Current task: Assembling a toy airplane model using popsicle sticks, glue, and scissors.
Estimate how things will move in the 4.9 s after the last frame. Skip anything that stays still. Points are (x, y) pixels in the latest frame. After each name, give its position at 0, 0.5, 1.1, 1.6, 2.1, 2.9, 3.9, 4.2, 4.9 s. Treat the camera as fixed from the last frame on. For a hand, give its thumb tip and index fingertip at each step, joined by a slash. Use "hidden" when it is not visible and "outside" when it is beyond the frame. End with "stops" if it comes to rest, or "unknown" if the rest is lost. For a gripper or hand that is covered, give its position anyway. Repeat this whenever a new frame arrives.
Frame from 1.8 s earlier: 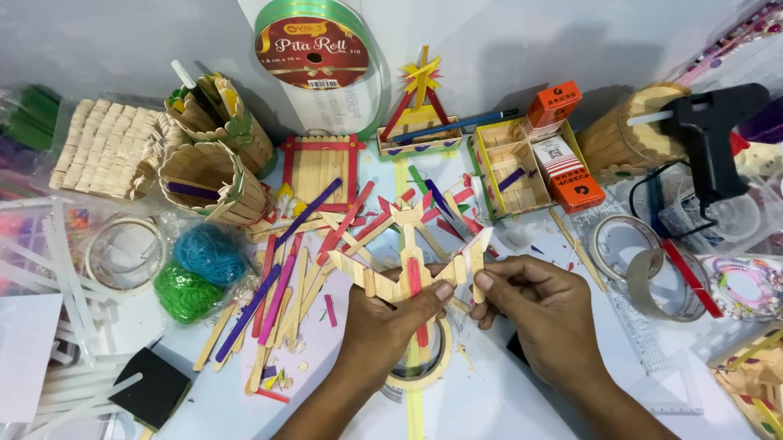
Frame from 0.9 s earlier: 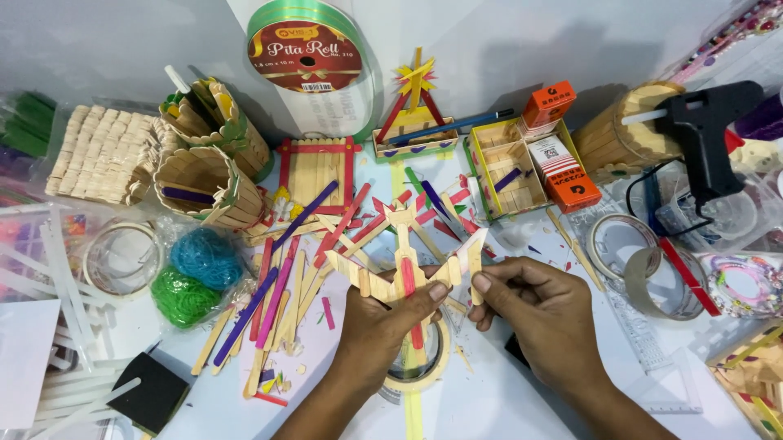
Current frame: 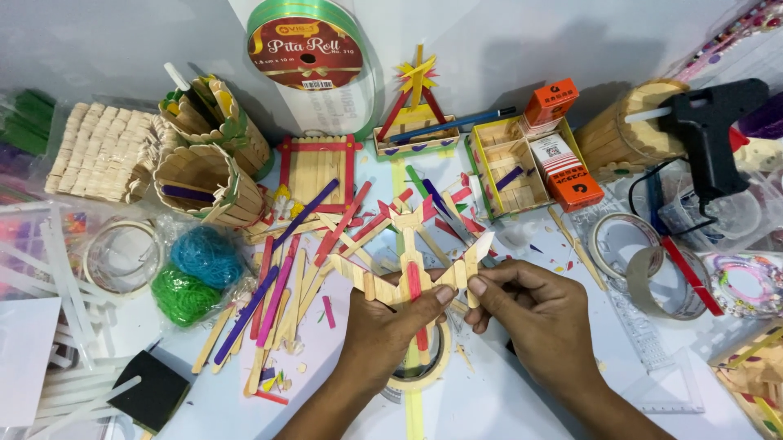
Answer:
popsicle stick airplane model: (414, 281) (413, 281) (414, 281) (416, 284) (412, 290) (407, 300) (408, 303) (407, 300) (379, 268)
short plain popsicle stick piece: (472, 279) (472, 279) (472, 280) (475, 279) (473, 284) (469, 292) (469, 295) (469, 293) (498, 265)
left hand: (450, 290)/(444, 270) (449, 290)/(444, 273) (449, 290)/(445, 271) (455, 292)/(451, 275) (456, 296)/(450, 279) (452, 305)/(445, 289) (454, 304)/(448, 293) (453, 303)/(451, 288) (412, 285)/(418, 271)
right hand: (473, 286)/(471, 282) (473, 288)/(471, 288) (475, 288)/(471, 279) (476, 287)/(475, 276) (472, 293)/(477, 282) (472, 304)/(469, 287) (471, 307)/(467, 289) (472, 304)/(464, 288) (513, 273)/(500, 258)

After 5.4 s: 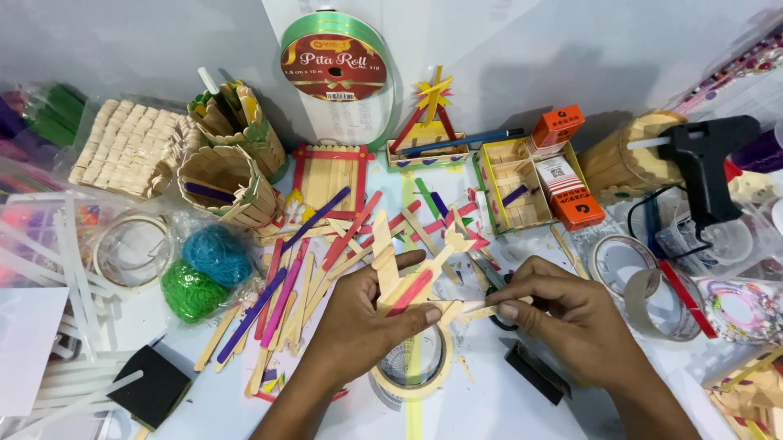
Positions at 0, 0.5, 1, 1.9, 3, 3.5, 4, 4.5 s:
popsicle stick airplane model: (412, 287) (422, 297) (421, 299) (431, 265) (420, 271) stops
left hand: (438, 308)/(427, 267) (445, 319)/(434, 263) (445, 320)/(437, 265) (420, 333)/(409, 240) (466, 322)/(462, 293) (461, 318)/(462, 313) (471, 315)/(462, 320) (469, 313)/(461, 304)
right hand: (501, 309)/(485, 296) (480, 316)/(474, 308) (478, 313)/(479, 303) (494, 294)/(495, 284) (476, 312)/(477, 298) (479, 310)/(482, 295) (478, 310)/(495, 275) (478, 311)/(487, 273)

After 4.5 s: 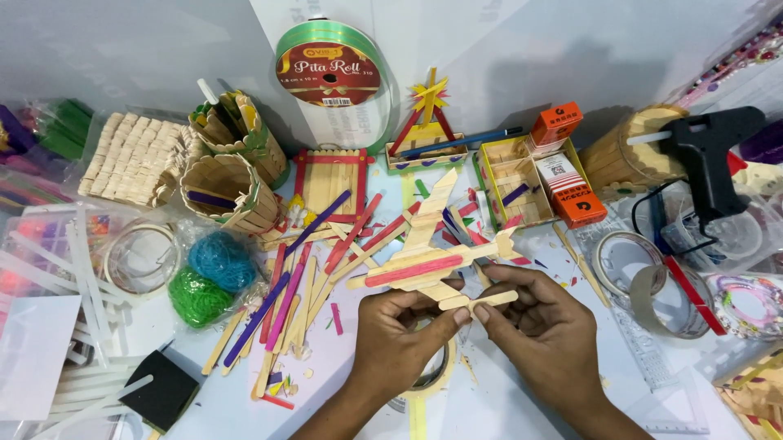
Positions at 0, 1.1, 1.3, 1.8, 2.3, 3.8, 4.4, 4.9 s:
popsicle stick airplane model: (422, 268) (421, 268) (421, 268) (417, 258) (416, 254) (450, 292) (465, 302) (467, 305)
short plain popsicle stick piece: (489, 302) (489, 300) (488, 300) (483, 299) (481, 302) (500, 310) (496, 331) (495, 334)
left hand: (468, 313)/(460, 304) (454, 297)/(464, 299) (453, 298)/(465, 306) (459, 305)/(449, 313) (455, 305)/(451, 285) (463, 334)/(450, 319) (474, 329)/(463, 327) (470, 327)/(462, 326)
right hand: (478, 310)/(487, 272) (479, 307)/(482, 289) (478, 307)/(483, 289) (472, 310)/(478, 278) (476, 312)/(469, 306) (514, 312)/(510, 298) (505, 333)/(498, 319) (497, 332)/(490, 320)

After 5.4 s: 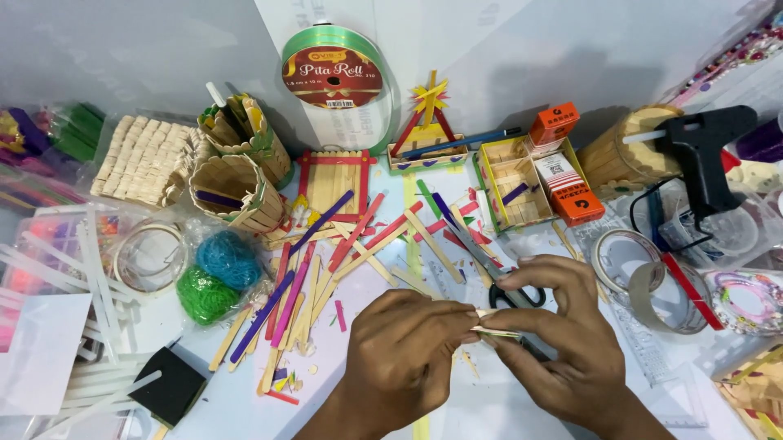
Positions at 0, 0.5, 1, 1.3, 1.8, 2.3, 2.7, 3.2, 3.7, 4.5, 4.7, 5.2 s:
popsicle stick airplane model: (482, 318) (448, 304) (361, 307) (347, 294) (315, 284) (369, 309) (366, 314) (363, 316) (377, 329) (377, 336) stops
short plain popsicle stick piece: (495, 331) (478, 298) (381, 252) (363, 241) (323, 222) (392, 251) (391, 255) (390, 255) (403, 271) (410, 279) stops
blue pencil with black end: (460, 143) (460, 143) (460, 143) (460, 143) (460, 143) (455, 145) (465, 137) (489, 150) (592, 231) (501, 264) stops
left hand: (448, 324)/(471, 330) (443, 306)/(446, 301) (350, 270)/(345, 268) (337, 257)/(333, 255) (300, 248)/(293, 240) (367, 266)/(365, 263) (367, 268)/(366, 267) (367, 268)/(364, 267) (383, 281)/(380, 283) (386, 286)/(386, 288) stops
right hand: (491, 334)/(485, 316) (572, 285)/(574, 259) (521, 311)/(528, 299) (515, 306)/(531, 298) (505, 288)/(522, 263) (499, 145)/(497, 152) (512, 127)/(509, 131) (526, 188)/(523, 160) (609, 262)/(595, 238) (507, 270)/(489, 252) (502, 267)/(489, 252) (499, 275)/(486, 251)

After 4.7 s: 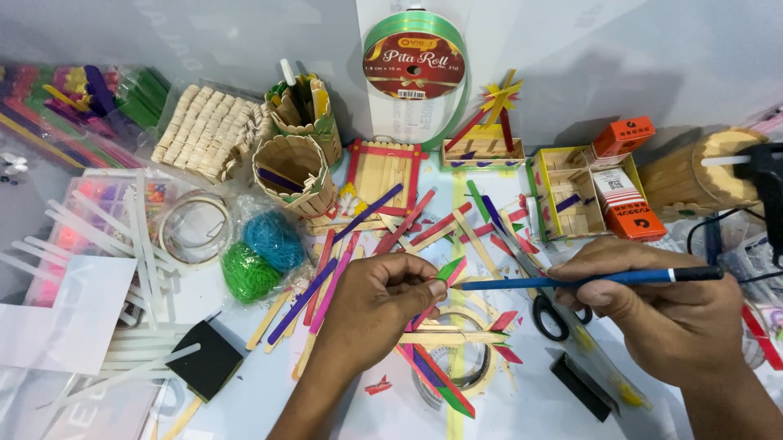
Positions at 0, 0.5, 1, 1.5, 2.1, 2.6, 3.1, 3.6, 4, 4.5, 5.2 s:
popsicle stick airplane model: (428, 337) (427, 338) (427, 337) (428, 336) (429, 337) (429, 336) (429, 336) (440, 330) (456, 345) (451, 344) (470, 358)
short plain popsicle stick piece: (466, 282) (465, 283) (465, 282) (466, 281) (466, 281) (468, 280) (466, 281) (471, 272) (489, 287) (514, 269) (499, 286)
blue pencil with black end: (590, 280) (595, 283) (591, 287) (611, 277) (588, 285) (612, 278) (589, 285) (722, 270) (547, 273) (589, 254) (564, 264)
left hand: (441, 287)/(441, 287) (442, 287)/(441, 289) (441, 286)/(441, 288) (441, 287)/(440, 285) (443, 286)/(440, 286) (442, 284)/(442, 285) (441, 285)/(441, 287) (443, 281)/(443, 278) (464, 296)/(461, 296) (448, 299)/(446, 272) (481, 295)/(484, 285)
right hand: (583, 282)/(563, 264) (582, 290)/(565, 264) (575, 294)/(565, 274) (602, 277)/(584, 259) (572, 292)/(558, 272) (599, 280)/(583, 263) (574, 288)/(561, 272) (766, 237)/(681, 266) (505, 288)/(503, 278) (549, 268)/(555, 279) (534, 267)/(567, 295)

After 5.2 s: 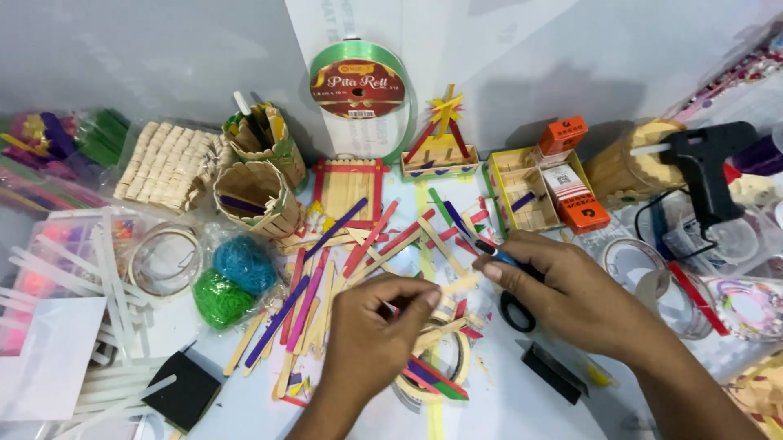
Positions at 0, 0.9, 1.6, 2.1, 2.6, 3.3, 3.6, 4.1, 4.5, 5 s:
short plain popsicle stick piece: (455, 287) (433, 260) (432, 258) (429, 255) (429, 256) (436, 262) (444, 264) stops
blue pencil with black end: (508, 260) (543, 284) (564, 308) stops
black-handled scissors: (499, 275) (499, 275) (507, 282) (499, 289) (489, 299) (453, 318) stops
left hand: (439, 297)/(442, 287) (413, 281)/(412, 270) (411, 279)/(412, 271) (412, 277)/(412, 258) (410, 279)/(415, 269) (423, 284)/(426, 272) (429, 287)/(434, 275) (432, 289)/(437, 277) stops
right hand: (484, 266)/(518, 289) (542, 336)/(542, 318) (527, 322)/(528, 284) (513, 328)/(510, 289) (508, 331)/(491, 292) (457, 362)/(443, 316) (459, 357)/(444, 312) stops

